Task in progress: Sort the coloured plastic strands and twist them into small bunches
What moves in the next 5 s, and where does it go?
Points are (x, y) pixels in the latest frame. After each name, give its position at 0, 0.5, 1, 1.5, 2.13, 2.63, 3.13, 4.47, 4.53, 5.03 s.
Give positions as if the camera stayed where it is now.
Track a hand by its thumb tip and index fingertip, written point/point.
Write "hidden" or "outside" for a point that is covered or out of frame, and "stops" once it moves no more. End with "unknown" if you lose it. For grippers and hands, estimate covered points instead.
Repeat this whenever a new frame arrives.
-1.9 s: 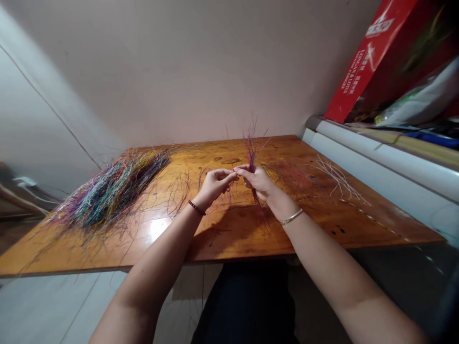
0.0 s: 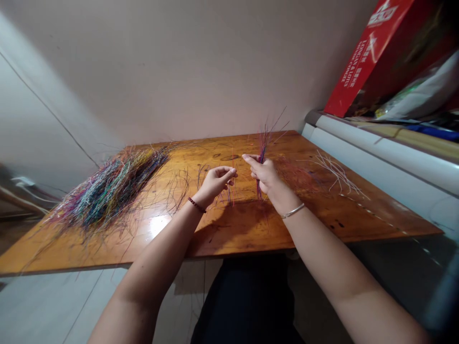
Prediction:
right hand: (243, 156)/(244, 159) (233, 164)/(234, 168) (238, 159)/(240, 162) (244, 157)/(247, 159) (244, 156)/(246, 157) (244, 156)/(239, 157) unknown

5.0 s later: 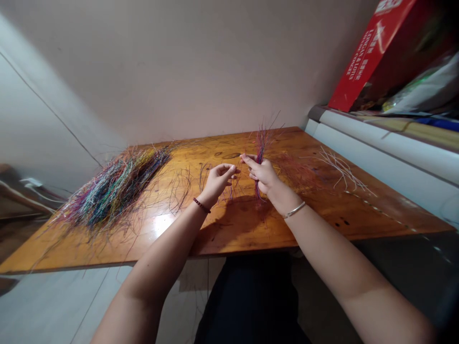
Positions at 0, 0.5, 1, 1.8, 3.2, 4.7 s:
right hand: (242, 155)/(241, 159) (235, 162)/(235, 165) (234, 164)/(234, 166) (233, 165)/(236, 170) (231, 169)/(234, 172) (236, 162)/(237, 165)

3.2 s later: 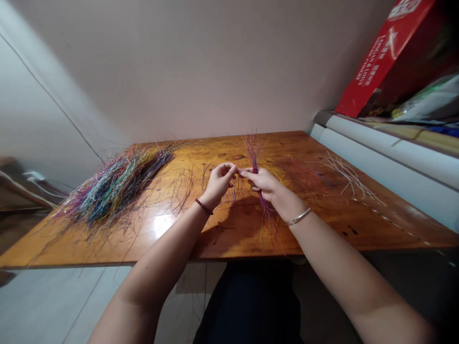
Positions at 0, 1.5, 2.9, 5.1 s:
bunch of pink and purple plastic strands: (257, 179) (261, 175) (263, 174) (218, 182)
small bunch of violet plastic strands: (234, 188) (234, 195) (222, 185) hidden
left hand: (240, 166)/(238, 172) (240, 164)/(246, 173) (188, 152)/(201, 157) (218, 161)/(212, 170)
right hand: (236, 171)/(238, 174) (242, 164)/(242, 167) (250, 161)/(249, 168) (310, 156)/(306, 158)

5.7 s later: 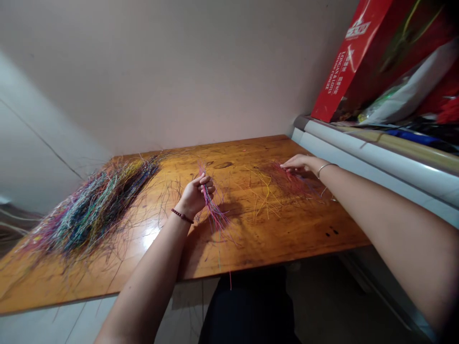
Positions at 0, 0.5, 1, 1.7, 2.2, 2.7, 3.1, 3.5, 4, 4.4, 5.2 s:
bunch of pink and purple plastic strands: (207, 195) (211, 197) (219, 193) (224, 191) (225, 194) (224, 193) (225, 192) (224, 193) (188, 196) (188, 196) (194, 196)
left hand: (206, 175)/(201, 184) (211, 177)/(206, 187) (218, 177)/(215, 190) (227, 182)/(227, 191) (228, 183)/(229, 190) (227, 182)/(229, 187) (224, 180)/(226, 188) (222, 179)/(223, 189) (197, 171)/(192, 182) (195, 170)/(190, 182) (202, 171)/(197, 182)
right hand: (281, 168)/(283, 168) (259, 155)/(258, 153) (223, 197)/(223, 199) (226, 196)/(225, 198) (227, 196)/(223, 194) (226, 193)/(227, 193) (228, 189)/(230, 192) (229, 188)/(230, 191) (253, 165)/(252, 167) (228, 190)/(229, 192) (278, 177)/(280, 178)

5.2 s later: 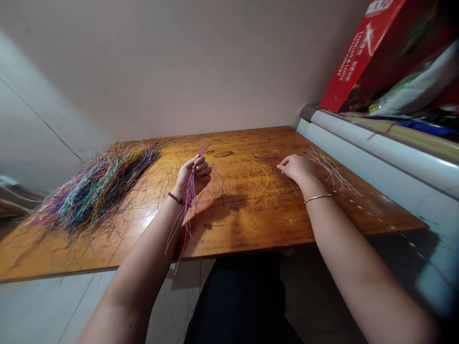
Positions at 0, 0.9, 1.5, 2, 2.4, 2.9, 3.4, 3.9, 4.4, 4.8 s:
bunch of pink and purple plastic strands: (191, 180) (212, 181) (224, 182) (225, 183) (225, 183) (223, 180) (225, 181) (225, 181) (217, 174) (207, 170)
left hand: (200, 156)/(195, 167) (214, 161)/(212, 172) (228, 167)/(223, 180) (227, 168)/(224, 180) (227, 169)/(224, 179) (223, 165)/(223, 173) (226, 168)/(222, 176) (227, 169)/(222, 177) (219, 163)/(215, 171) (205, 157)/(203, 166)
right hand: (278, 167)/(280, 168) (253, 156)/(251, 163) (224, 182)/(227, 185) (228, 181)/(229, 185) (223, 180)/(226, 183) (223, 177)/(225, 179) (223, 178)/(224, 180) (224, 178)/(225, 180) (224, 178)/(227, 180) (240, 164)/(242, 167)

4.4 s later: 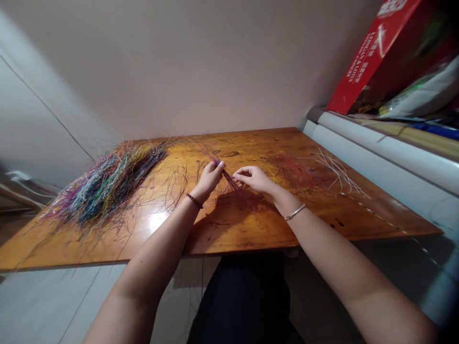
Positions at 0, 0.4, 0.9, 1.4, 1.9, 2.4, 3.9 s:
bunch of pink and purple plastic strands: (224, 173) (214, 168) (225, 173) (227, 173) (230, 176) (233, 178) (216, 173)
left hand: (226, 162)/(222, 170) (213, 155)/(211, 165) (224, 159)/(220, 168) (229, 162)/(224, 171) (233, 164)/(227, 173) (237, 168)/(230, 177) (231, 163)/(228, 167)
right hand: (231, 176)/(233, 178) (247, 163)/(248, 166) (251, 157)/(250, 159) (239, 171)/(241, 175) (234, 173)/(235, 178) (233, 176)/(234, 178) (236, 174)/(241, 179)

